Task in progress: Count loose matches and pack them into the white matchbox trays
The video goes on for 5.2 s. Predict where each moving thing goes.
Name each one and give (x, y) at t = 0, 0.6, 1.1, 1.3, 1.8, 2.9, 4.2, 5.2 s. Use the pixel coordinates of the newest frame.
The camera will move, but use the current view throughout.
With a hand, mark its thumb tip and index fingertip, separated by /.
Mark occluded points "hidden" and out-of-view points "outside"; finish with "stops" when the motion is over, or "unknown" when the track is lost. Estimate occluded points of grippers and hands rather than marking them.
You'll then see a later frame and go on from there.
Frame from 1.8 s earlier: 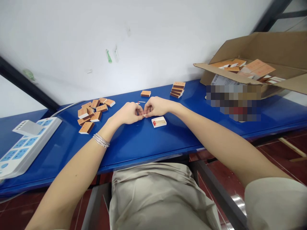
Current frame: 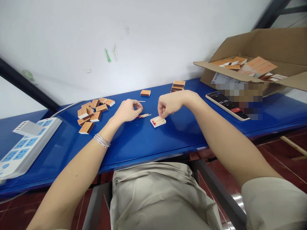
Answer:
small bunch of matches: (144, 116) (146, 115) (145, 115) (145, 116) (145, 115) (155, 119) stops
left hand: (141, 110)/(142, 110) (145, 117)/(145, 117) (139, 113)/(142, 115) (143, 116)/(142, 116) (145, 116)/(144, 116) (150, 110)/(149, 114) (147, 115)/(149, 116) (156, 126)/(156, 117)
right hand: (163, 121)/(164, 119) (155, 115)/(155, 113) (152, 117)/(152, 114) (149, 118)/(148, 114) (149, 117)/(149, 116) (161, 119)/(160, 119) (161, 119)/(160, 118) (164, 116)/(163, 115)

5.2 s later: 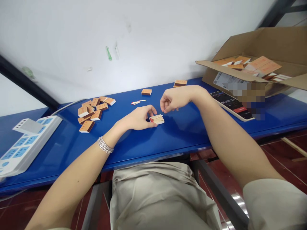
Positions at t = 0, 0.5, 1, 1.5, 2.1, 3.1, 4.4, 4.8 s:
white matchbox tray: (157, 119) (157, 120) (157, 120) (157, 120) (156, 119) (150, 116) (137, 105) (137, 106)
orange matchbox sleeve: (146, 92) (146, 92) (146, 92) (146, 92) (146, 92) (146, 92) (145, 103) (143, 104)
left hand: (157, 126)/(157, 116) (157, 126)/(156, 115) (157, 126)/(156, 113) (156, 126)/(154, 111) (155, 125)/(153, 110) (148, 121)/(149, 109) (138, 111)/(135, 101) (139, 110)/(136, 99)
right hand: (165, 115)/(164, 114) (163, 117)/(162, 117) (161, 118)/(163, 118) (161, 115)/(159, 116) (160, 115)/(158, 115) (147, 97)/(145, 88) (149, 107)/(145, 98) (146, 108)/(143, 100)

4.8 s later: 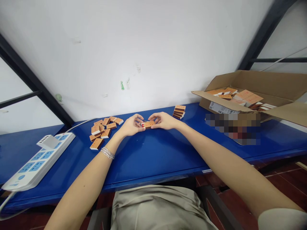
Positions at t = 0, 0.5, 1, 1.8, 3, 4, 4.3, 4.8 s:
orange matchbox sleeve: (149, 125) (156, 112) (180, 105) hidden (180, 105) stops
left hand: (146, 130)/(143, 121) (146, 128)/(143, 119) (145, 129)/(144, 121) (138, 126)/(136, 123) (140, 128)/(140, 127) (134, 128)/(135, 121) stops
right hand: (152, 128)/(149, 121) (158, 115)/(157, 109) (180, 108)/(181, 103) (164, 106)/(165, 103) (152, 123)/(152, 124) (138, 130)/(137, 121) (137, 129)/(136, 123) (140, 126)/(139, 121)

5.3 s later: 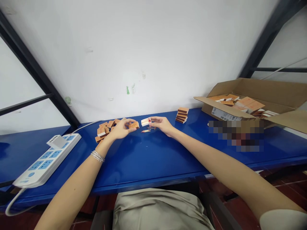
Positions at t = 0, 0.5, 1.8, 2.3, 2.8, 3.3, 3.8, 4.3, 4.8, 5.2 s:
orange matchbox sleeve: (134, 125) (133, 126) (133, 127) (138, 121) (148, 122) stops
white matchbox tray: (146, 122) (153, 123) (161, 119) (162, 119) (160, 119) (162, 119) stops
bunch of red-tipped matches: (147, 121) hidden (147, 130) (147, 130) (147, 130) (147, 130) (147, 130) (147, 130) hidden hidden
orange matchbox sleeve: (116, 128) (116, 128) (116, 128) (116, 128) (119, 126) (121, 125) (142, 125) (132, 122) stops
white matchbox tray: hidden hidden hidden hidden hidden (124, 125) (148, 124) (151, 121) (146, 124) (145, 121)
bunch of red-tipped matches: hidden hidden hidden hidden hidden hidden hidden (150, 120) (146, 129) (146, 129)
left hand: (136, 129)/(136, 123) (136, 129)/(136, 124) (136, 129)/(134, 123) (140, 124)/(138, 120) (122, 130)/(125, 124) (120, 129)/(123, 123) (143, 129)/(144, 122) (134, 125)/(133, 121) stops
right hand: (148, 125)/(148, 120) (152, 124)/(152, 120) (162, 121)/(162, 118) (162, 122)/(160, 119) (161, 123)/(158, 118) (155, 125)/(153, 120) (146, 130)/(145, 122) (153, 126)/(152, 118) (153, 125)/(145, 125) (153, 123)/(146, 122)

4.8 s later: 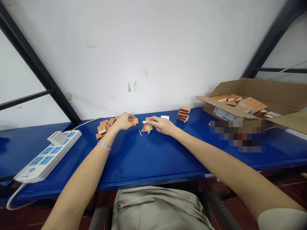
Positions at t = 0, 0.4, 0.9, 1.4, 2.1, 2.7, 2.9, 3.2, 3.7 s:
orange matchbox sleeve: (133, 121) (134, 122) (141, 119) (149, 117) stops
white matchbox tray: (147, 122) (147, 119) (163, 111) (165, 115) stops
orange matchbox: (102, 129) (102, 129) (102, 129) (102, 129) (107, 120) (144, 123) (144, 124) (145, 125) (149, 124)
left hand: (136, 125)/(135, 119) (136, 125)/(135, 119) (144, 122)/(141, 115) (149, 120)/(148, 113) (114, 127)/(111, 120) (146, 129)/(141, 119) (146, 129)/(143, 120) (145, 129)/(141, 119) (147, 130)/(145, 121)
right hand: (154, 124)/(146, 123) (155, 122)/(147, 120) (164, 113)/(165, 109) (165, 119)/(167, 114) (157, 120)/(159, 112) (145, 122)/(145, 125) (145, 123)/(144, 124) (148, 123)/(146, 126) (146, 126)/(146, 118)

